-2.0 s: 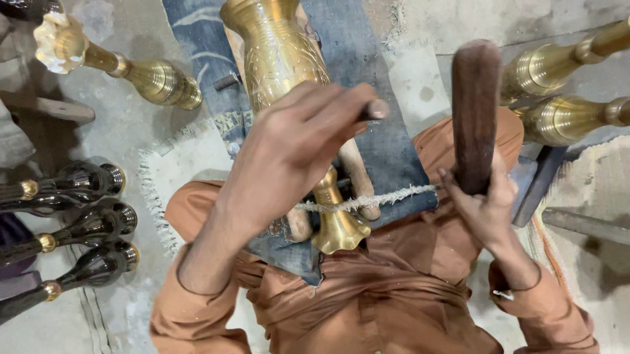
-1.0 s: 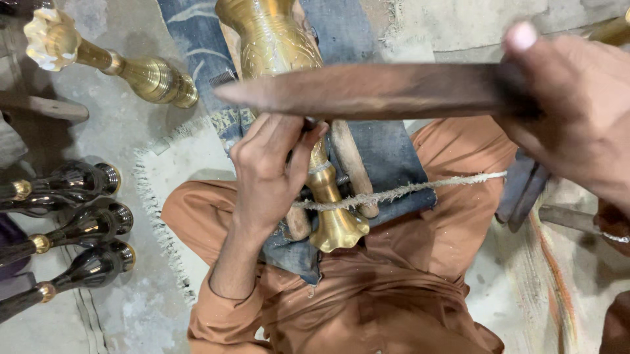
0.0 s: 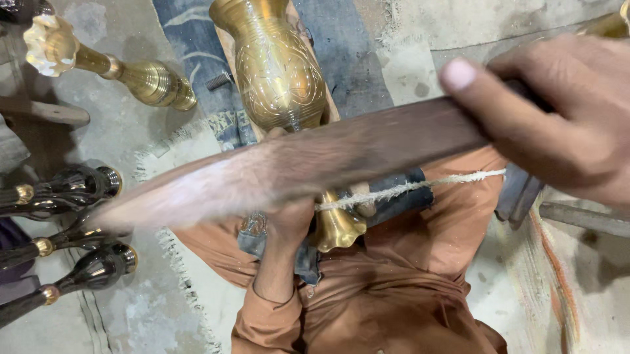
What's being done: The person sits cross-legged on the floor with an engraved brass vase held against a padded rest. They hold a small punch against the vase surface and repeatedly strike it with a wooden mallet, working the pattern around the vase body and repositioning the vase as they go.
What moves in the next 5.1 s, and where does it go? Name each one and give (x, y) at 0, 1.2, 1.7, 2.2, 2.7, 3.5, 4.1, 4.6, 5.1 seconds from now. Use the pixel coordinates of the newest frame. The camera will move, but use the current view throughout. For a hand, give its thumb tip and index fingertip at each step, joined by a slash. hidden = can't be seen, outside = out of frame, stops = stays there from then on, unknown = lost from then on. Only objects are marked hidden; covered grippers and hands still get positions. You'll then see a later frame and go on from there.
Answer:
dark wooden mallet: (330, 157) (379, 130) (360, 142) (355, 138) (383, 95) (440, 80) (465, 78) (423, 84) (404, 78)
small metal punch: hidden (280, 172) (292, 156) (306, 137) (322, 115) (343, 103) (362, 112) (323, 109) (329, 105)
left hand: (318, 163)/(304, 147) (292, 151)/(282, 140) (301, 154)/(291, 144) (305, 167)/(292, 150) (322, 123)/(319, 108) (332, 121)/(338, 103) (340, 121)/(353, 106) (325, 128)/(325, 89) (331, 123)/(330, 96)
right hand: (452, 116)/(448, 62) (502, 88)/(514, 131) (489, 112)/(475, 77) (478, 97)/(475, 49) (450, 123)/(466, 67) (424, 141)/(462, 82) (429, 146)/(465, 105) (453, 135)/(482, 88) (465, 113)/(483, 58)

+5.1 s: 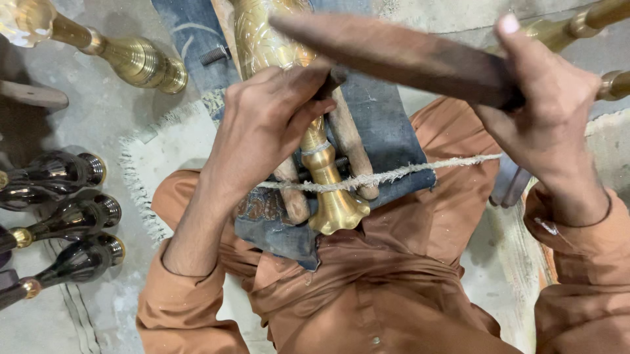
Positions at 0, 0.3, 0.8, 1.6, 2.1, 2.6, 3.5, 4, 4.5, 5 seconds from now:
dark wooden mallet: (404, 59) (501, 40) (409, 73) (489, 68) (513, 72) (597, 46) outside (354, 46) (323, 41) (581, 10)
small metal punch: (329, 85) (334, 78) (347, 90) (356, 104) (353, 84) (349, 92) (305, 92) (300, 95) (280, 101) (320, 88)
left hand: (331, 104)/(330, 74) (333, 100)/(337, 59) (343, 109)/(362, 75) (342, 118)/(360, 99) (345, 104)/(365, 62) (336, 110)/(358, 78) (321, 99)/(302, 74) (315, 101)/(300, 79) (304, 100)/(287, 85) (328, 107)/(323, 64)
right hand: (463, 97)/(486, 37) (452, 91)/(487, 27) (434, 124)/(474, 74) (446, 137)/(497, 108) (455, 137)/(509, 109) (508, 123)/(597, 72) (505, 47)/outside (495, 41)/outside (472, 19)/outside (510, 72)/outside

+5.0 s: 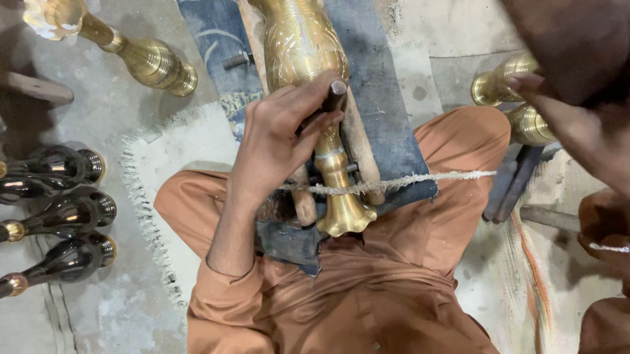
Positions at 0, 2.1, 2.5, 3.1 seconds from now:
dark wooden mallet: (571, 44) (300, 25) (298, 24) (418, 71)
small metal punch: (332, 98) (301, 110) (292, 119) (322, 101)
left hand: (338, 117)/(336, 76) (317, 116)/(302, 93) (311, 120)/(294, 104) (331, 112)/(315, 74)
right hand: (507, 95)/(529, 22) (434, 59)/(405, 2) (441, 63)/outside (480, 113)/(497, 59)

